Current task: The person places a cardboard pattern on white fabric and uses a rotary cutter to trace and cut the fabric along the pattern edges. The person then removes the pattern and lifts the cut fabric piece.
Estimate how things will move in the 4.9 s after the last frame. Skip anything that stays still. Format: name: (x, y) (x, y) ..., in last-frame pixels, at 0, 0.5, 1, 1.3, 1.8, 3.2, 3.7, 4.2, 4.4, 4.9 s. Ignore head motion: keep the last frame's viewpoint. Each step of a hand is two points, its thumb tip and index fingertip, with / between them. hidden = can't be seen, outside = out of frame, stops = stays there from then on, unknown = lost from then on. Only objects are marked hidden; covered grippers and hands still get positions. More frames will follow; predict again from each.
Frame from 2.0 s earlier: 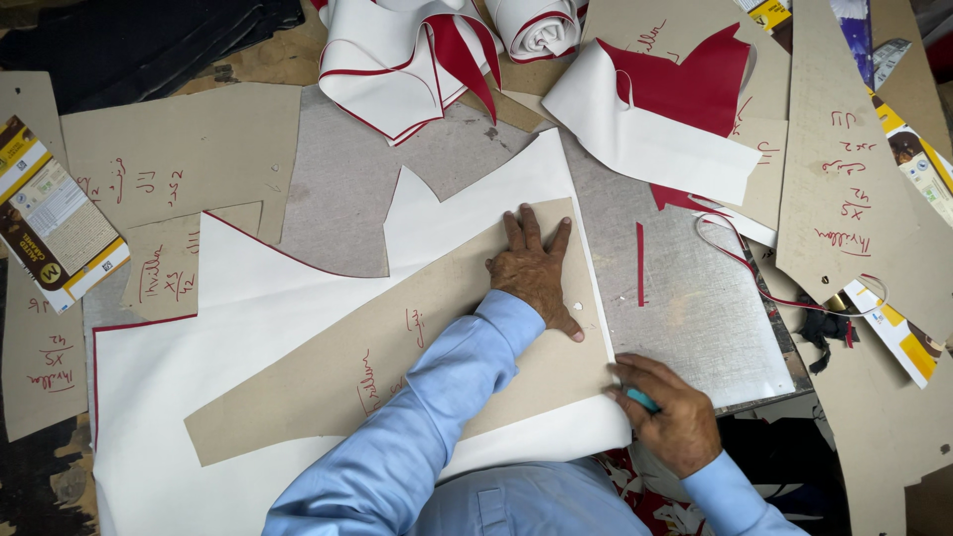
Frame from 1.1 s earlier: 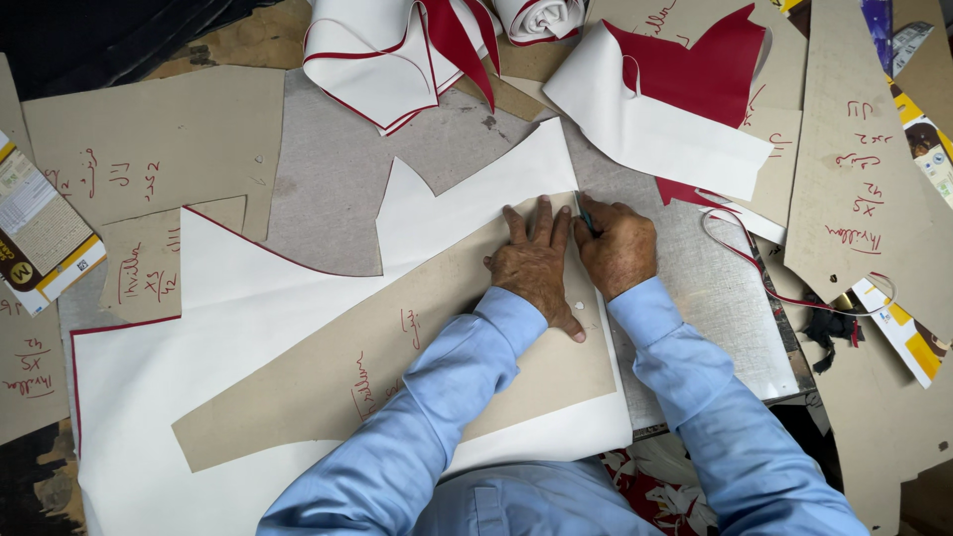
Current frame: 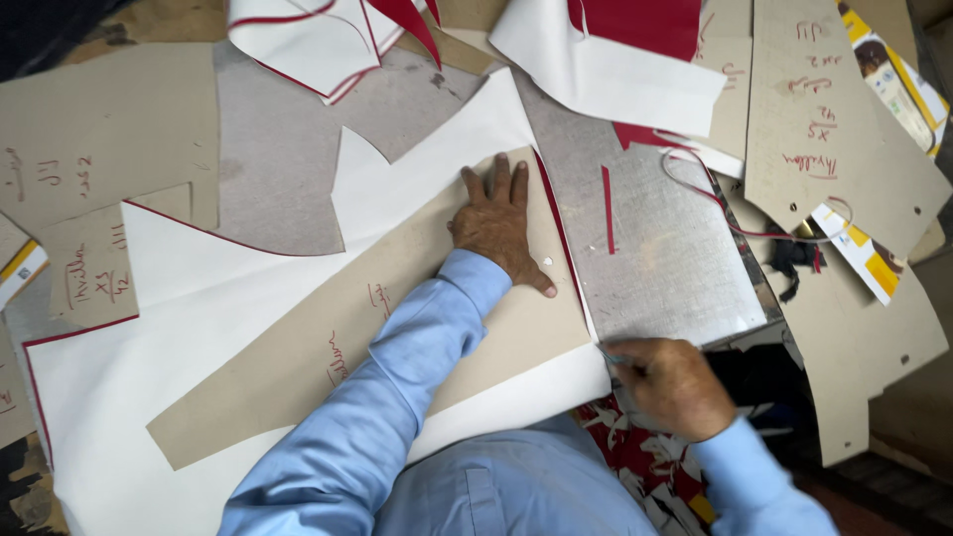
teal cutter knife: (619, 359) (557, 295) (556, 301) (555, 302) (559, 301) (557, 305) (617, 253) (620, 240) stops
long tapered cardboard pattern: (399, 310) (376, 312) stops
left hand: (549, 302)/(520, 164) (352, 338)/(326, 305) (250, 419)/(211, 399) (253, 420)/(211, 402) (254, 419)/(210, 402) (248, 424)/(201, 407) stops
right hand: (607, 362)/(598, 341) (536, 303)/(544, 265) (538, 309)/(533, 271) (538, 313)/(528, 271) (540, 315)/(533, 264) (543, 323)/(523, 267) (576, 231)/(554, 244) (586, 195)/(550, 238) stops

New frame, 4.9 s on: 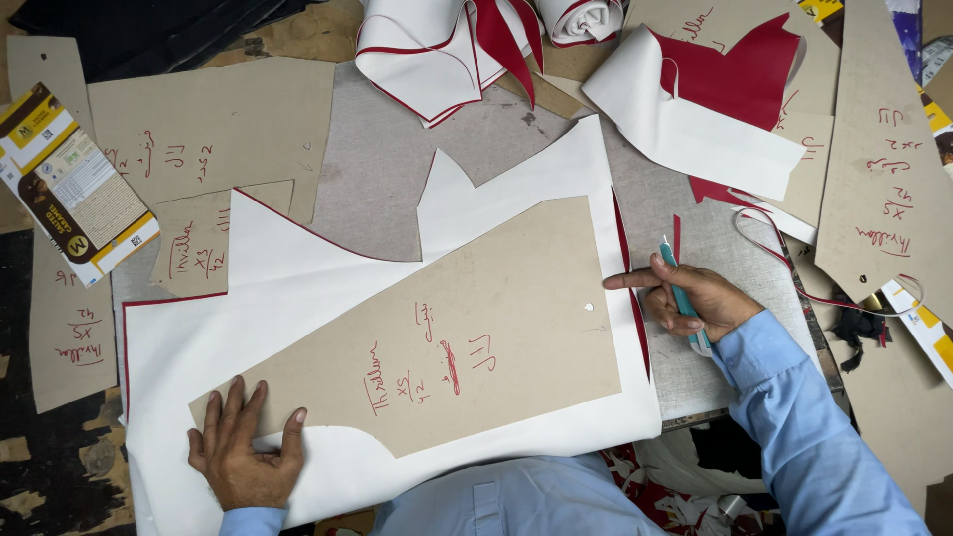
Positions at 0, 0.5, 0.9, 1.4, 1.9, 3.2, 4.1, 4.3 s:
right hand: (656, 254)/(614, 288) (654, 255)/(614, 288) (651, 256)/(614, 288) (648, 258)/(614, 288) (648, 258)/(614, 288) (647, 258)/(614, 289) (654, 290)/(619, 294) (654, 281)/(617, 295)

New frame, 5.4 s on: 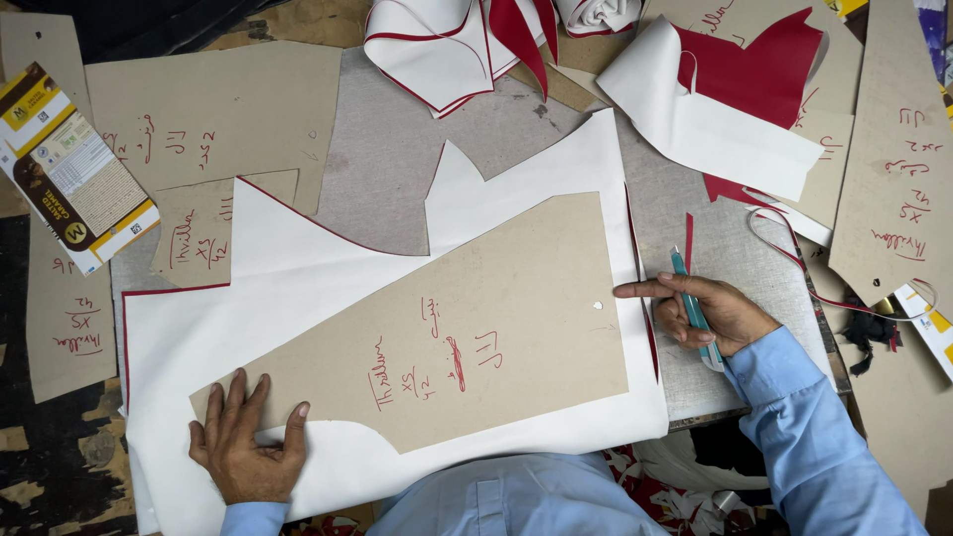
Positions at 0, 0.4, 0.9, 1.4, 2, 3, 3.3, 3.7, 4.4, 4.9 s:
teal cutter knife: (692, 307) (692, 307) (691, 309) (690, 310) (687, 307) (560, 357) (552, 357) (283, 441) (257, 440) (278, 440)
long tapered cardboard pattern: (439, 328) (439, 328) (439, 328) (439, 328) (439, 328) (421, 337) (401, 351) stops
left hand: (305, 409)/(266, 386) (304, 409)/(266, 385) (304, 409)/(265, 386) (303, 410)/(266, 386) (305, 411)/(267, 386) (227, 427)/(251, 383) (199, 420)/(266, 378) (265, 366)/(315, 359) (262, 380)/(317, 367) (252, 388)/(316, 371)
right hand: (664, 273)/(622, 293) (663, 276)/(623, 295) (662, 277)/(623, 296) (661, 276)/(622, 296) (657, 277)/(619, 293) (533, 371)/(546, 326) (531, 371)/(542, 333) (281, 459)/(243, 444) (248, 459)/(200, 443) (259, 460)/(228, 437)

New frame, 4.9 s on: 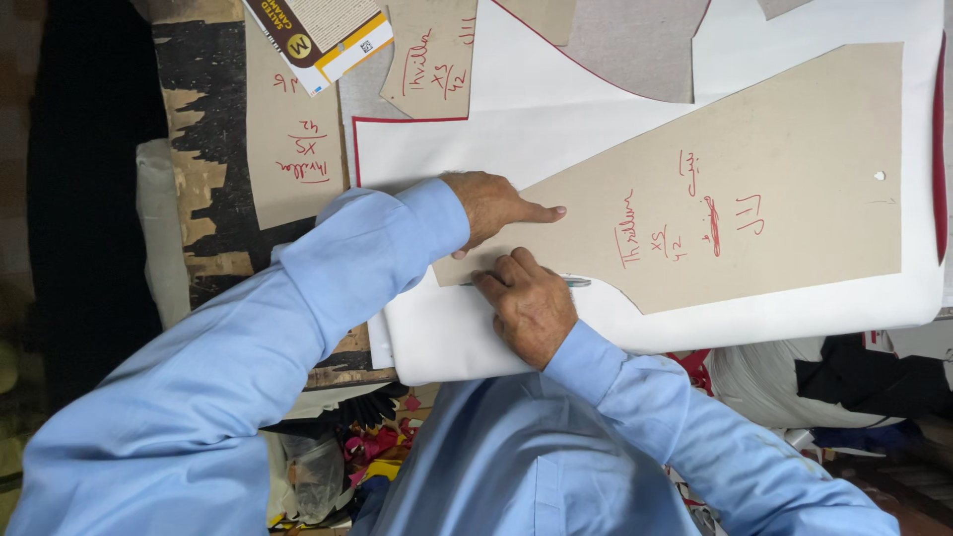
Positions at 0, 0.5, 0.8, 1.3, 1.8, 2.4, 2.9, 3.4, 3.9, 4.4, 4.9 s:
teal cutter knife: (529, 283) (649, 308) (649, 334) (650, 345) (705, 323) (693, 323) (694, 327) (689, 323) (712, 327) (747, 323) (802, 321)
left hand: (495, 229)/(556, 221) (497, 220)/(560, 221) (508, 225)/(558, 219) (490, 242)/(555, 215) (590, 265)/(551, 205) (591, 270)/(572, 192) (583, 275)/(567, 199) (588, 274)/(573, 194) (589, 277)/(571, 200) (588, 279)/(567, 202) (583, 278)/(560, 201)
right hand: (506, 302)/(478, 274) (628, 319)/(610, 282) (644, 338)/(638, 307) (649, 356)/(646, 327) (682, 341)/(651, 316) (657, 340)/(639, 318) (667, 349)/(640, 329) (664, 341)/(635, 320) (686, 342)/(657, 319) (720, 336)/(693, 313) (766, 325)/(746, 309)

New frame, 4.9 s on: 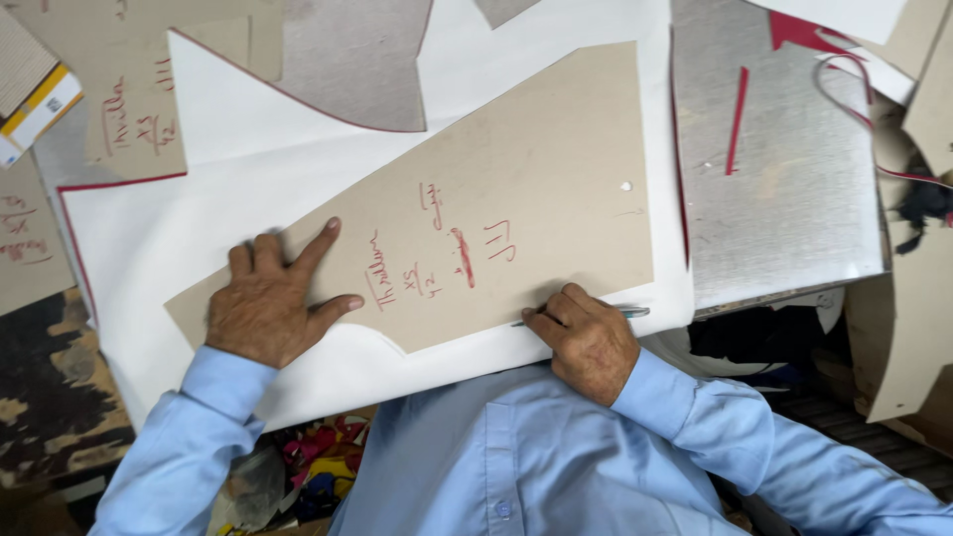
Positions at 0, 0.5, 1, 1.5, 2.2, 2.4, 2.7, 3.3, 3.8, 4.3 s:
teal cutter knife: (584, 317) (733, 283) (697, 279) (697, 275) (636, 219) (630, 217) (658, 210) (680, 204) (138, 171) (116, 187)
left hand: (365, 306)/(332, 225) (365, 304)/(333, 228) (363, 296)/(332, 220) (365, 291)/(333, 216) (358, 303)/(325, 228) (355, 299)/(307, 246) (319, 306)/(263, 290) (327, 317)/(262, 297) (329, 322)/(263, 302) (326, 327)/(263, 306)
right hand: (554, 325)/(531, 312) (708, 299)/(674, 273) (698, 284)/(708, 260) (690, 285)/(698, 259) (597, 219)/(612, 181) (600, 218)/(617, 183) (629, 212)/(636, 190) (623, 185)/(636, 163) (169, 232)/(122, 170) (125, 207)/(115, 192)

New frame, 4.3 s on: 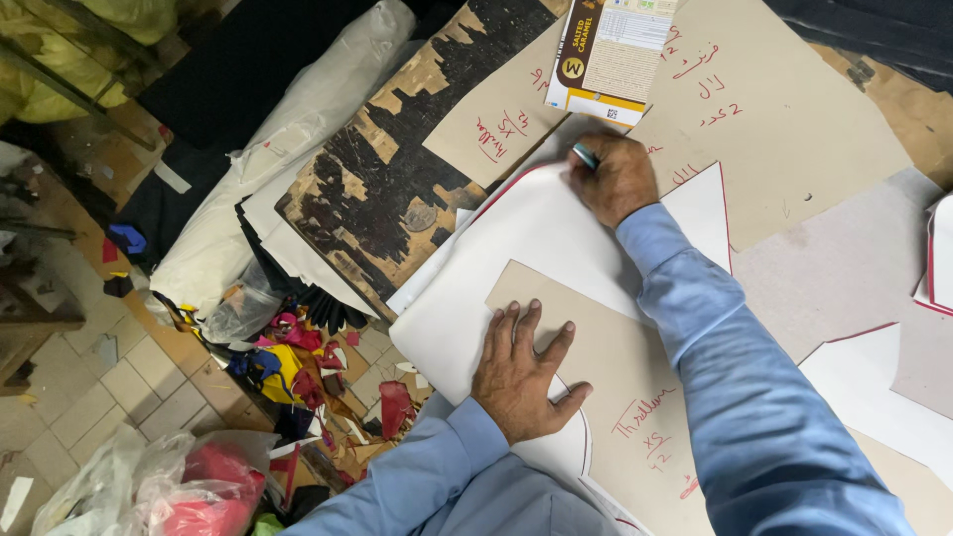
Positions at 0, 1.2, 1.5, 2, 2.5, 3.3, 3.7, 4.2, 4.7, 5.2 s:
teal cutter knife: (587, 156) (527, 242) (525, 246) (527, 244) (556, 200) (652, 270) (579, 298) (576, 289) (578, 289) (621, 319)
left hand: (585, 388)/(569, 325) (591, 382)/(572, 319) (591, 381)/(573, 319) (589, 381)/(572, 320) (588, 380)/(571, 318) (575, 382)/(541, 304) (577, 397)/(545, 307) (581, 400)/(540, 314) (576, 401)/(536, 319) (582, 393)/(540, 307)
right hand: (573, 169)/(581, 156) (522, 282)/(498, 284) (521, 283)/(501, 287) (529, 280)/(501, 285) (554, 238)/(527, 241) (607, 286)/(614, 258) (544, 294)/(544, 268) (536, 294)/(538, 266) (542, 296)/(541, 270) (591, 317)/(585, 296)

